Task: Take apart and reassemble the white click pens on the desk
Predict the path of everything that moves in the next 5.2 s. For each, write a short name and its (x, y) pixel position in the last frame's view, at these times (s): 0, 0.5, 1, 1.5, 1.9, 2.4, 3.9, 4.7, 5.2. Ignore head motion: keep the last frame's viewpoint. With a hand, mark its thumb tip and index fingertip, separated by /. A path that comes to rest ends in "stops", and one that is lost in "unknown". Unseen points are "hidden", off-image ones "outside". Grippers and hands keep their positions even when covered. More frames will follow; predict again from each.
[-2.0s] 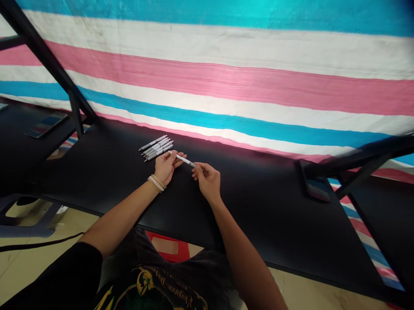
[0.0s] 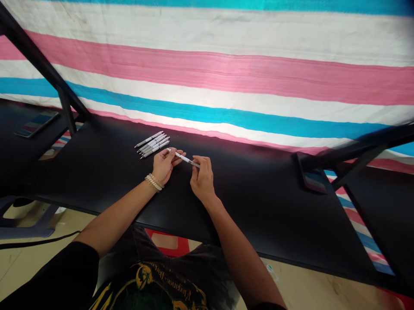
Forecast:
white click pen: (184, 158) (182, 158) (182, 157) (166, 167) (164, 166) (149, 127) hidden hidden hidden
bunch of white click pens: (154, 146) (154, 146) (154, 146) (154, 146) (154, 146) (154, 146) (183, 182) stops
left hand: (176, 148)/(176, 151) (175, 147)/(175, 149) (175, 146)/(175, 149) (165, 144)/(168, 148) (161, 143)/(165, 147) (147, 109)/(150, 124) (186, 189)/(184, 167) (188, 210)/(190, 174) (188, 205)/(189, 174)
right hand: (196, 166)/(193, 157) (194, 163)/(200, 153) (194, 163)/(196, 156) (196, 159)/(197, 157) (195, 159)/(196, 158) (191, 162)/(191, 161) (188, 167)/(188, 165) (191, 168)/(187, 162) (190, 168)/(183, 163)

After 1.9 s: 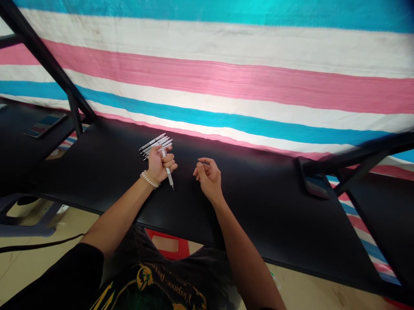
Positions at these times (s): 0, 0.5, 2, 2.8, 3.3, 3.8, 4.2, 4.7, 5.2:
white click pen: (168, 168) (153, 130) hidden hidden hidden hidden hidden hidden hidden
bunch of white click pens: (156, 147) (156, 147) (185, 185) (183, 185) (183, 183) stops
left hand: (165, 145)/(169, 150) (152, 112)/(154, 127) (188, 191)/(187, 170) (189, 212)/(193, 177) (190, 207)/(191, 176) (191, 208)/(192, 176) (190, 208)/(195, 182) (189, 209)/(194, 182) (176, 181)/(177, 181)
right hand: (198, 162)/(199, 161) (193, 164)/(194, 163) (191, 170)/(191, 167) (193, 170)/(189, 164) (192, 170)/(186, 166) (194, 170)/(188, 165) (195, 170)/(191, 165) (194, 170)/(193, 164) (194, 174)/(195, 166)

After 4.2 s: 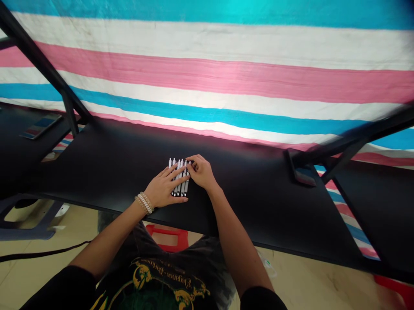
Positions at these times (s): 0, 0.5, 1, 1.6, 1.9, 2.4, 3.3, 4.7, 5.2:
left hand: (186, 200)/(190, 176) (185, 202)/(189, 176) (171, 175)/(172, 175) (128, 158)/(161, 154) (126, 168)/(155, 154) (134, 184)/(162, 166) (182, 208)/(188, 180) (185, 203)/(189, 176) (164, 142)/(175, 145)
right hand: (190, 165)/(186, 160) (189, 165)/(187, 159) (189, 168)/(190, 161) (188, 168)/(189, 162) (188, 169)/(188, 164) (189, 168)/(189, 160) (189, 168)/(190, 159) (188, 174)/(191, 169) (190, 179)/(189, 180)

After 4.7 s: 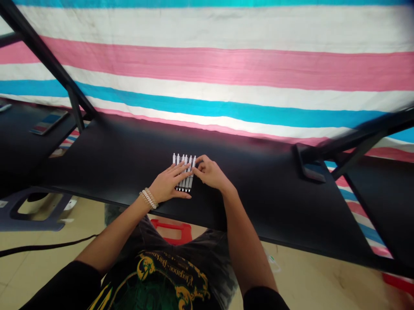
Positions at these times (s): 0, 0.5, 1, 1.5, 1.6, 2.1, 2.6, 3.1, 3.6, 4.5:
white click pen: (192, 174) (195, 174) (193, 161) (188, 146) (189, 147) (191, 146) (189, 145) stops
left hand: (190, 197)/(194, 171) (168, 136)/(179, 138) (182, 138)/(188, 138) (177, 134)/(181, 133) (177, 135)/(181, 135) (177, 134)/(180, 135) (175, 133)/(178, 133) (175, 133)/(178, 133) (177, 135)/(180, 134) (177, 136)/(180, 136)
right hand: (193, 168)/(195, 163) (195, 173)/(193, 174) (194, 164)/(193, 162) (200, 153)/(195, 153) (202, 153)/(197, 152) (200, 152)/(200, 147) (199, 153)/(198, 149) (197, 154)/(198, 148) (197, 154)/(197, 151) (201, 155)/(196, 151)

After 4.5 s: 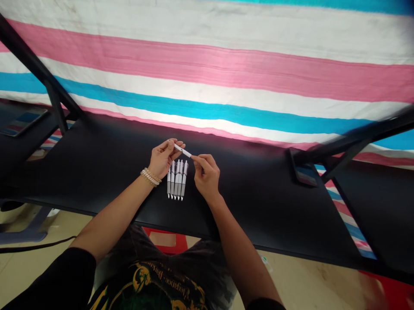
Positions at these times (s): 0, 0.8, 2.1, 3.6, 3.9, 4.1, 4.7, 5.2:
white click pen: (183, 151) (184, 152) (182, 151) (154, 154) (148, 151) (144, 148) (156, 143) (157, 140)
white click pen: (184, 181) (184, 181) (184, 181) (184, 181) (184, 181) (184, 181) (187, 180) (188, 171)
left hand: (172, 140)/(175, 140) (171, 139)/(174, 139) (172, 139)/(177, 140) (141, 131)/(147, 141) (134, 129)/(140, 137) (124, 126)/(137, 135) (161, 143)/(161, 136) (175, 142)/(177, 139)
right hand: (197, 160)/(193, 156) (195, 162)/(200, 153) (196, 161)/(197, 155) (192, 163)/(195, 157) (191, 163)/(195, 156) (186, 167)/(190, 159) (186, 181)/(186, 182) (188, 172)/(191, 170)

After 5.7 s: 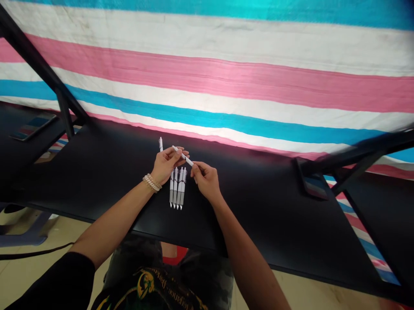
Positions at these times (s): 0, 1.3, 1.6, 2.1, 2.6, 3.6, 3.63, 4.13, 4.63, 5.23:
white click pen: (185, 158) (185, 157) (188, 160) (185, 156) (188, 158) (186, 160) (187, 160) (185, 162) (158, 160) (149, 157)
left hand: (181, 149)/(183, 148) (180, 148)/(180, 149) (183, 150)/(182, 151) (176, 146)/(177, 148) (181, 149)/(180, 150) (181, 148)/(180, 150) (181, 148)/(180, 150) (181, 148)/(181, 150) (148, 134)/(153, 147) (133, 132)/(143, 138)
right hand: (193, 164)/(190, 164) (196, 164)/(196, 160) (195, 165)/(193, 159) (201, 165)/(196, 160) (200, 166)/(195, 159) (198, 166)/(201, 160) (199, 166)/(201, 160) (197, 167)/(195, 164) (197, 167)/(198, 163) (193, 169)/(195, 165)

